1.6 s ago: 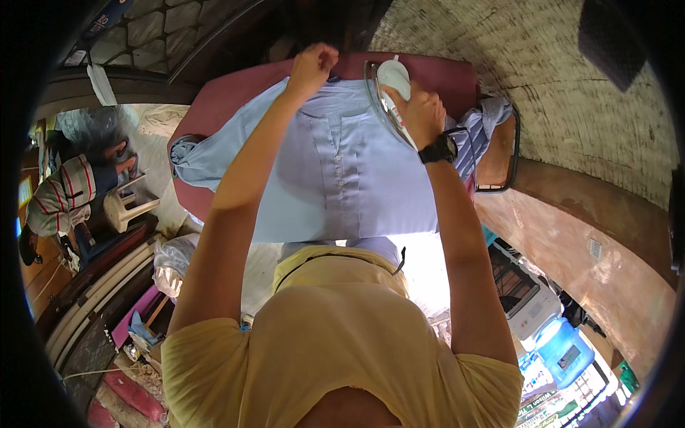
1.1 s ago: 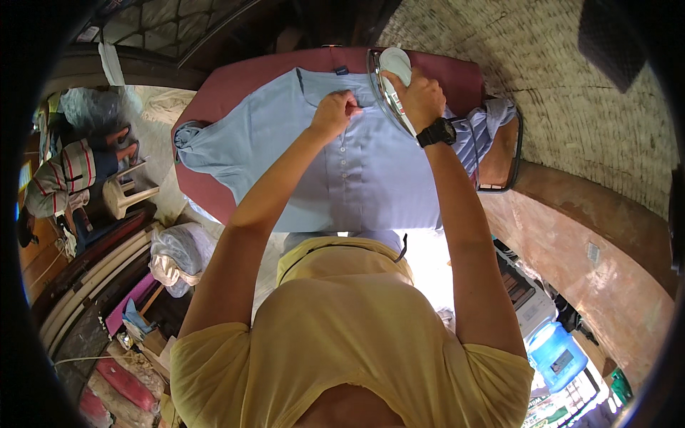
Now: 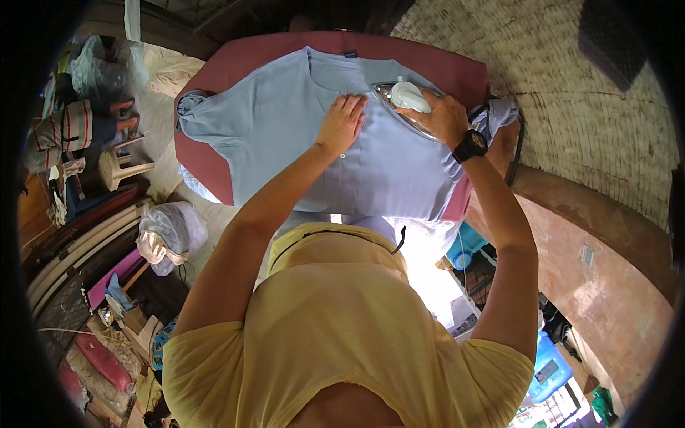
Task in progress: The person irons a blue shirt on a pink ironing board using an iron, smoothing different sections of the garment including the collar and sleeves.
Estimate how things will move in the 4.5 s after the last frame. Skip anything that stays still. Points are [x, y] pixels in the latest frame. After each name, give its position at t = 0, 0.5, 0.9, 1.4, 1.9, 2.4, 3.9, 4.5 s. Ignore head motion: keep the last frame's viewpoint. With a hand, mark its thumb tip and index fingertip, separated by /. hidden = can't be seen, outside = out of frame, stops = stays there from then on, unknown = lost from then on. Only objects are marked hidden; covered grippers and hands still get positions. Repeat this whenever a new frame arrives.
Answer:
white clothes iron: [411, 107] [412, 109] [410, 102] [407, 98] [407, 102] [395, 100] [400, 107] [392, 103]
left hand: [363, 116]/[367, 98] [361, 115]/[366, 98] [361, 116]/[364, 101] [348, 112]/[350, 105] [354, 108]/[356, 97] [331, 95]/[333, 87] [327, 103]/[330, 92] [336, 111]/[334, 92]
right hand: [401, 112]/[421, 95] [404, 116]/[422, 97] [404, 111]/[419, 90] [403, 106]/[414, 84] [402, 111]/[413, 87] [392, 110]/[406, 86] [392, 114]/[408, 95] [381, 108]/[402, 92]

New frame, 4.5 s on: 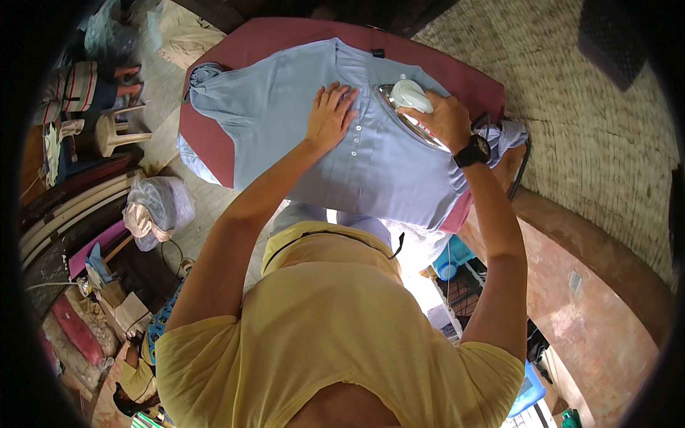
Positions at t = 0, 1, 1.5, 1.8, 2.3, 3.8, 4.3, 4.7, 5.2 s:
white clothes iron: [412, 108] [353, 71] [326, 56] [308, 51] [385, 81] [422, 66] [406, 55] [381, 41] [375, 36]
light blue shirt: [348, 144] [348, 144] [337, 142] [334, 140] [335, 132] [350, 138] stops
left hand: [353, 107]/[355, 87] [316, 37]/[306, 35] [287, 55]/[275, 53] [275, 57]/[266, 55] [320, 26]/[313, 17] [338, 48]/[324, 42] [334, 46]/[323, 44] [328, 40]/[323, 39] [318, 34]/[319, 35]
right hand: [402, 111]/[423, 99] [339, 70]/[368, 69] [312, 57]/[341, 52] [291, 53]/[319, 47] [367, 82]/[395, 77] [415, 74]/[431, 59] [402, 61]/[415, 44] [377, 48]/[391, 31] [369, 40]/[383, 23]

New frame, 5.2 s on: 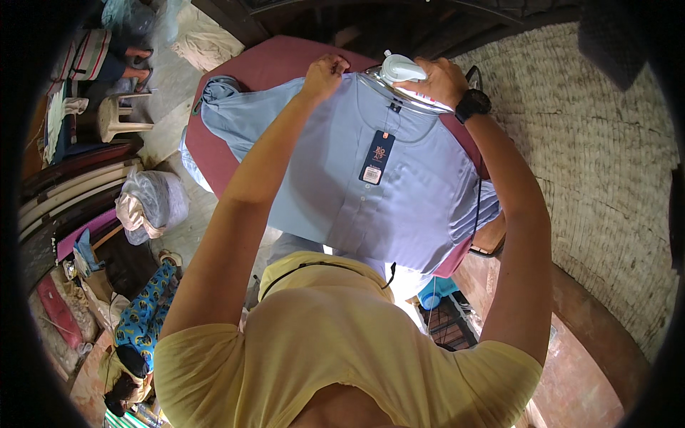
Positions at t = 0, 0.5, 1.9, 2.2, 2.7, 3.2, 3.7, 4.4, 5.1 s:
white clothes iron: [405, 80] [457, 131] [440, 158] [404, 237] [404, 220] [426, 248] [370, 240] [294, 203] [353, 259]
left hand: [344, 63]/[344, 64] [346, 60]/[342, 61] [372, 179]/[373, 156] [371, 179]/[372, 154] [381, 188]/[388, 180] [378, 185]/[376, 185] [253, 182]/[238, 173] [253, 177]/[248, 167] [358, 203]/[381, 198]
right hand: [398, 85]/[414, 66] [446, 111]/[465, 119] [434, 132]/[442, 145] [397, 231]/[409, 233] [404, 203]/[416, 210] [430, 230]/[435, 241] [377, 211]/[377, 212] [280, 199]/[299, 198] [351, 255]/[360, 258]

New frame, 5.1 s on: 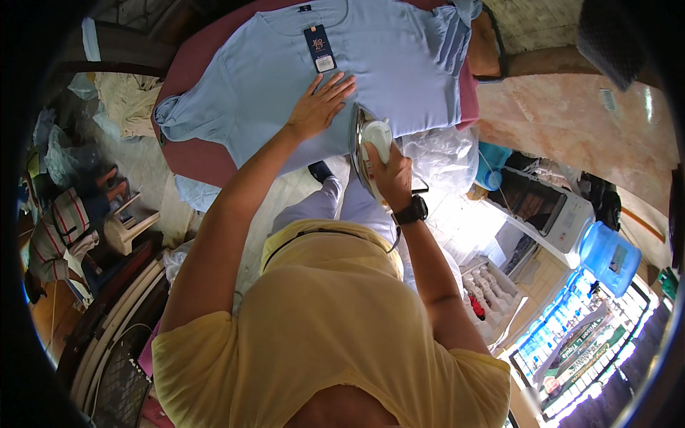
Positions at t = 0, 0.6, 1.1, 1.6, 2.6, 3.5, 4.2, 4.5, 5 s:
white clothes iron: [372, 150] [381, 156] [511, 90] [490, 46] [490, 37] stops
light blue shirt: [326, 86] [326, 86] [327, 83] [311, 101] [316, 104] [301, 101] [297, 97] stops
left hand: [342, 104]/[355, 84] [339, 102]/[351, 83] [231, 142]/[207, 158] [184, 169]/[177, 179] [292, 45]/[284, 40] [264, 42]/[253, 32] [279, 28]/[272, 29] [304, 9]/[297, 8] [317, 6]/outside
right hand: [370, 150]/[382, 149] [377, 154]/[390, 155] [513, 66]/[515, 80] [486, 22]/[491, 37] [440, 42]/[430, 28] [397, 3]/outside outside [383, 15]/[394, 15] [379, 19]/[384, 10]

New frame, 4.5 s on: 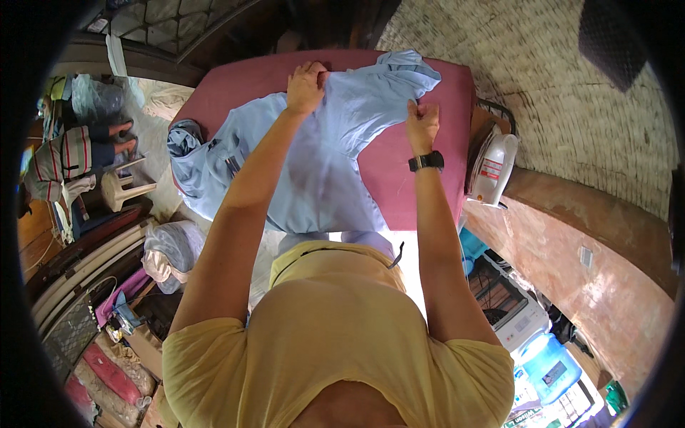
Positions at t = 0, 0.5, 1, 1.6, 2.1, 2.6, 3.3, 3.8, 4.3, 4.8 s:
white clothes iron: [492, 168] [492, 168] [492, 168] [492, 168] [492, 164] [465, 136] [327, 86] [308, 107] [273, 101] [278, 103]
left hand: [334, 74]/[328, 69] [347, 74]/[344, 65] [333, 83]/[331, 74] [332, 107]/[331, 93] [382, 139]/[392, 118] [374, 115]/[383, 110] [285, 104]/[275, 98] [284, 106]/[271, 100] [257, 99]/[260, 94] [254, 89]/[255, 87]
right hand: [406, 103]/[417, 106] [400, 108]/[409, 99] [376, 103]/[371, 89] [344, 110]/[342, 85] [500, 149]/[517, 160] [463, 116]/[474, 120] [324, 81]/[352, 71] [314, 110]/[334, 95] [274, 97]/[304, 84] [279, 103]/[304, 89]

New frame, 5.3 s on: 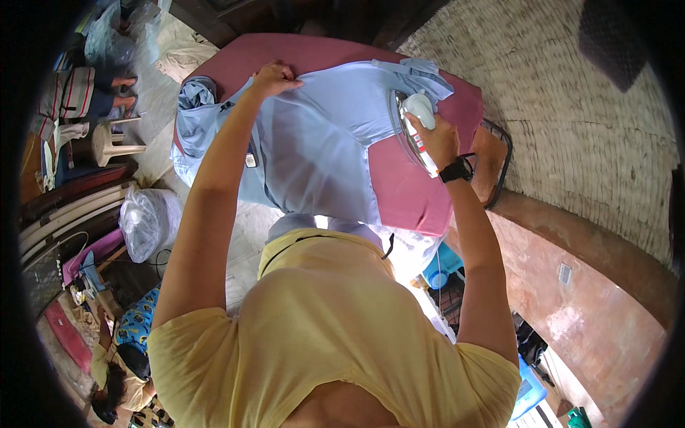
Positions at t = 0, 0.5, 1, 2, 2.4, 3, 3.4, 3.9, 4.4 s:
white clothes iron: [418, 126] [390, 109] [370, 126] [309, 82] [313, 84] [393, 105] [384, 95] [366, 119] [320, 87]
left hand: [303, 84]/[291, 81] [315, 93]/[310, 87] [359, 170]/[359, 164] [280, 72]/[286, 62] [276, 72]/[284, 55] [278, 72]/[290, 58] stops
right hand: [405, 122]/[423, 122] [378, 111]/[397, 104] [363, 132]/[379, 119] [302, 85]/[331, 85] [305, 85]/[331, 84] [381, 95]/[401, 102] [368, 83]/[391, 93] [354, 126]/[370, 116] [308, 89]/[334, 87]

